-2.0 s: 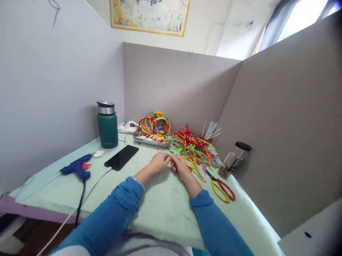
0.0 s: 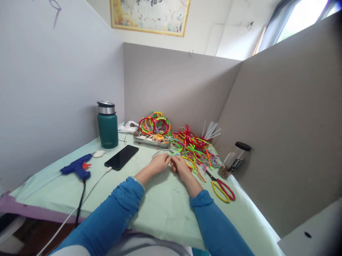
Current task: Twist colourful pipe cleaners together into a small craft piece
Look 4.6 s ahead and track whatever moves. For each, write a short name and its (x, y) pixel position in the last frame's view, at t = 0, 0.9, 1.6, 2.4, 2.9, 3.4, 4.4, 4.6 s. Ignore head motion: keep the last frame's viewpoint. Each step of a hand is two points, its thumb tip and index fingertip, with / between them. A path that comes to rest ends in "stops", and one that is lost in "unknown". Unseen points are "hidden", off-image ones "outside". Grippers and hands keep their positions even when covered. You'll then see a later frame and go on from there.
left hand: (170, 157)/(169, 161) (169, 157)/(168, 162) (169, 157)/(172, 155) (170, 157)/(173, 154) (170, 157)/(172, 154) (169, 159)/(173, 154) (170, 159)/(172, 151) (171, 158)/(171, 156)

